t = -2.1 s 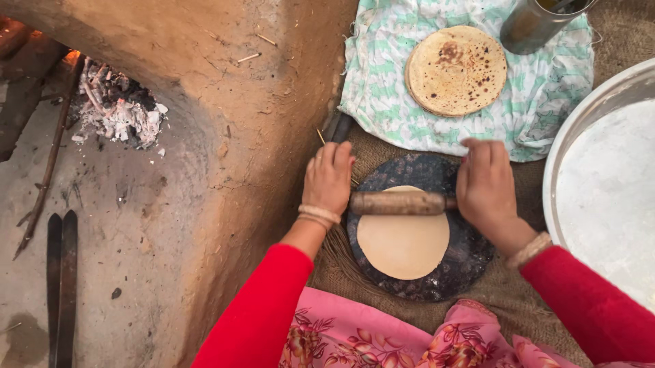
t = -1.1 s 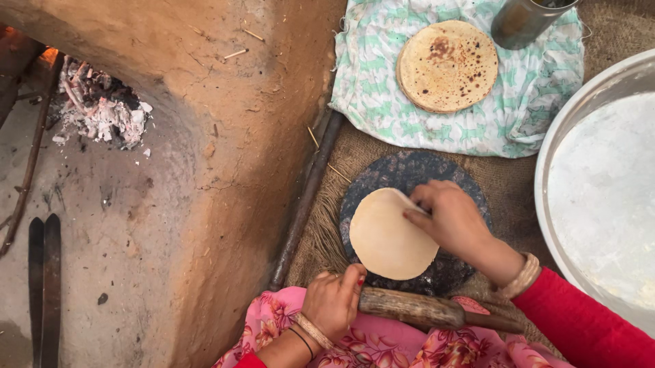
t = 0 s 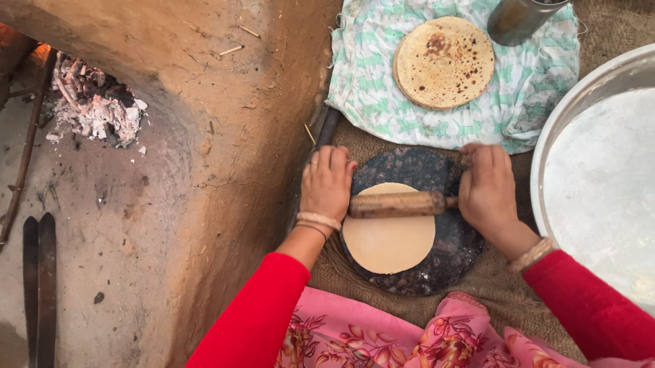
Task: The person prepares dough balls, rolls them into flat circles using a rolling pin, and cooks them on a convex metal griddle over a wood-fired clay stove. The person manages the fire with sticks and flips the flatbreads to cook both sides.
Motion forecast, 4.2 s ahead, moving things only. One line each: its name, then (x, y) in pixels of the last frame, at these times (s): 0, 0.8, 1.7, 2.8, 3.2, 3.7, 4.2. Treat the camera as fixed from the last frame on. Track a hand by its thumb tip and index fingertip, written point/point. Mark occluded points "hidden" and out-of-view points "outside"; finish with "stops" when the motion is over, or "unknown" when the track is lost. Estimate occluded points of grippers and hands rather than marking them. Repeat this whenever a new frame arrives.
wooden rolling pin: (397, 204) (384, 209) (412, 313) (397, 206) (403, 262) (405, 213) (412, 276)
left hand: (354, 165)/(346, 155) (332, 175)/(321, 164) (357, 310)/(362, 290) (346, 162)/(335, 150) (349, 246)/(349, 230) (360, 174)/(356, 159) (360, 281)/(367, 258)
right hand: (472, 170)/(467, 152) (456, 164)/(446, 143) (411, 211)/(418, 187) (464, 167)/(459, 152) (474, 250)/(468, 235) (485, 173)/(480, 153) (478, 254)/(468, 230)

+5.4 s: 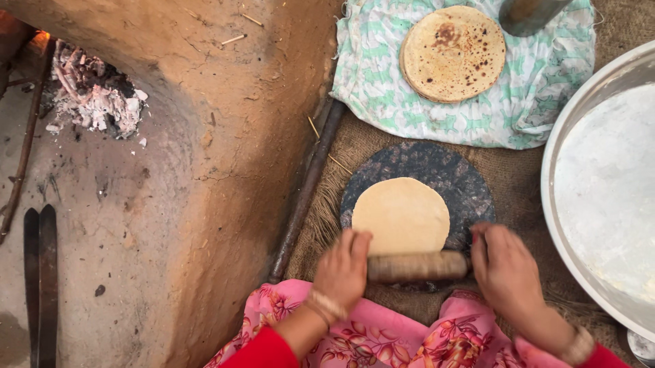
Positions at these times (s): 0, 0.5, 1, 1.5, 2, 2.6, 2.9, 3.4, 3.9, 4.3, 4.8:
wooden rolling pin: (416, 267) (413, 225) (415, 278) (423, 318) (410, 279) (410, 211) (405, 265) (396, 194) (403, 268) (418, 307) (421, 320)
raw dough disc: (400, 222) (400, 222) (400, 222) (387, 245) (399, 215) (399, 215) (399, 215) (399, 215) (399, 215) (394, 217) (392, 236)
left hand: (360, 252)/(367, 233) (366, 192)/(361, 180) (370, 262)/(366, 259) (377, 293)/(373, 287) (362, 258)/(356, 255) (359, 182)/(353, 173) (352, 259)/(352, 241) (353, 151)/(344, 148) (354, 250)/(352, 244) (369, 284)/(370, 272) (370, 292)/(372, 279)
right hand: (476, 242)/(479, 233) (481, 187)/(480, 176) (440, 215)/(447, 185) (400, 237)/(404, 228) (469, 252)/(476, 245) (475, 193)/(472, 174) (474, 248)/(473, 232) (464, 167)/(457, 147) (466, 235)/(462, 206) (412, 195)/(418, 182) (419, 227)/(408, 209)

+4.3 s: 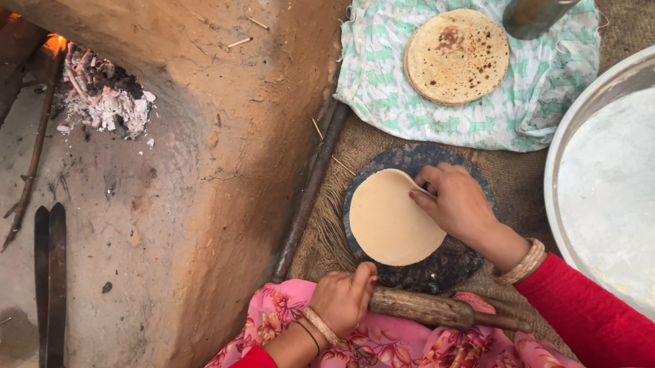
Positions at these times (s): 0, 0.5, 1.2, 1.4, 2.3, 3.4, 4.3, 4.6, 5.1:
wooden rolling pin: (421, 308) (423, 321) (412, 200) (414, 192) (396, 195) (394, 242) hidden hidden hidden
raw dough disc: (396, 218) (394, 236) (400, 218) (400, 218) (400, 218) (400, 218) (400, 218) hidden hidden
left hand: (371, 284)/(372, 273) (372, 293)/(374, 280) (360, 168)/(353, 157) (359, 157)/(354, 148) (349, 159)/(342, 143) (350, 230)/(342, 220) (157, 149)/(129, 101) (100, 97)/(41, 34) (58, 63)/outside
right hand: (414, 195)/(420, 182) (421, 227)/(410, 210) (478, 157)/(479, 150) (479, 152)/(475, 140) (470, 162)/(463, 139) (445, 213)/(451, 199) (198, 137)/(176, 99) (136, 17)/outside outside

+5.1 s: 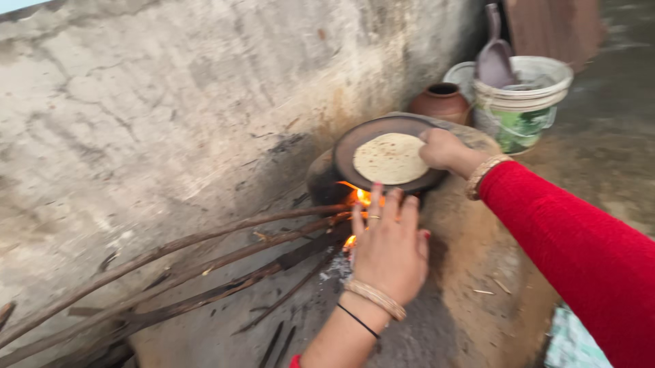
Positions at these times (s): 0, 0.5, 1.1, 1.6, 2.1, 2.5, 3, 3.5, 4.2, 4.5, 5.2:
half-cooked flatbread with charred spots: (391, 158) (351, 154) (416, 159) (413, 104) (415, 165) stops
left hand: (425, 232)/(410, 196) (434, 232)/(429, 209) (365, 203)/(378, 200) (428, 258)/(410, 244) (464, 290)/(462, 276) (468, 296)/(464, 289) (449, 294)/(451, 286) (413, 253)/(417, 226) outside/(486, 358) (462, 351)/(468, 323) (457, 344)/(467, 307)
right hand: (427, 151)/(421, 143) (372, 184)/(378, 169) (466, 122)/(441, 128) (437, 111)/(426, 94) (424, 156)/(412, 158) (403, 168)/(395, 160) (404, 163)/(396, 159) (406, 191)/(399, 175) outside/(524, 339) (509, 366)/(517, 336) (492, 340)/(504, 303)

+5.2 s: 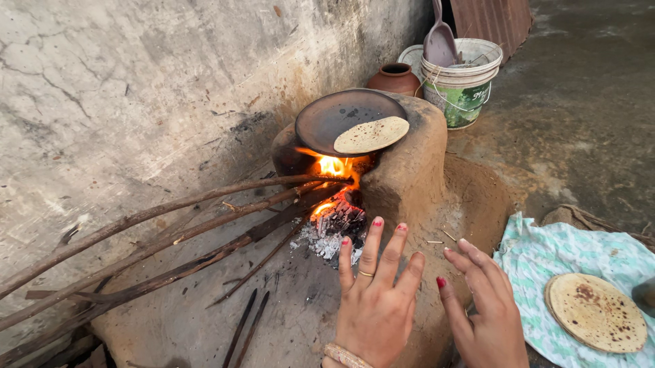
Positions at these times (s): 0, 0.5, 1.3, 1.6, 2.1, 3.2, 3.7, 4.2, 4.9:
half-cooked flatbread with charred spots: (372, 135) (372, 135) (366, 142) (381, 185) (392, 233) (357, 124) stops
left hand: (412, 289)/(418, 256) (405, 288)/(416, 253) (374, 258)/(360, 219) (337, 232)/(334, 199) (342, 233)/(361, 216) (325, 245)/(357, 234) (401, 216)/(368, 171) (474, 252)/(476, 191) (556, 343)/(587, 300)
right hand: (442, 285)/(449, 252) (433, 245)/(434, 218) (388, 143)/(380, 138) (437, 130)/(424, 118) (455, 211)/(433, 202) (389, 98)/(390, 99) (398, 133)/(391, 121) (471, 217)/(453, 193) (598, 328)/(591, 288)

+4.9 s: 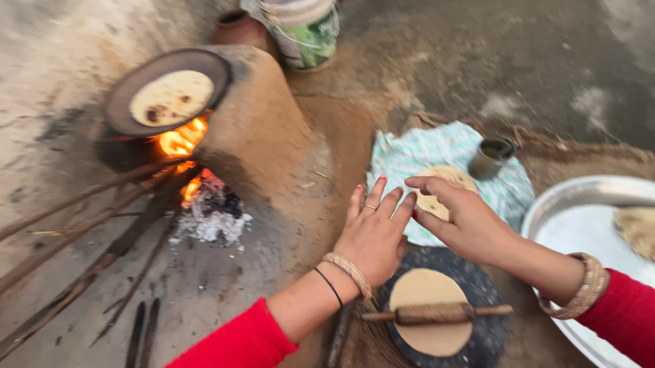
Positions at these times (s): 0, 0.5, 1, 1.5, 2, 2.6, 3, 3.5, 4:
wooden rolling pin: (434, 314) (431, 306) (434, 308) (436, 325) (447, 360) outside (438, 344) (431, 270) (438, 339)
raw dough disc: (431, 310) (431, 310) (431, 310) (431, 310) (425, 297) (432, 312) (432, 290) stops
left hand: (397, 239)/(409, 195) (389, 316)/(392, 293) (383, 318)/(384, 308) (377, 333)/(382, 322) (379, 364)/(388, 346) outside/(392, 363) (380, 347)/(379, 338) (383, 261)/(384, 245) (387, 338)/(388, 317)
right hand: (417, 214)/(409, 184) (464, 300)/(445, 266) (497, 326)/(480, 300) (501, 347)/(487, 322) (423, 276)/(415, 250) (442, 301)/(433, 291) (489, 336)/(492, 333) (469, 254)/(471, 239) (492, 326)/(487, 307)

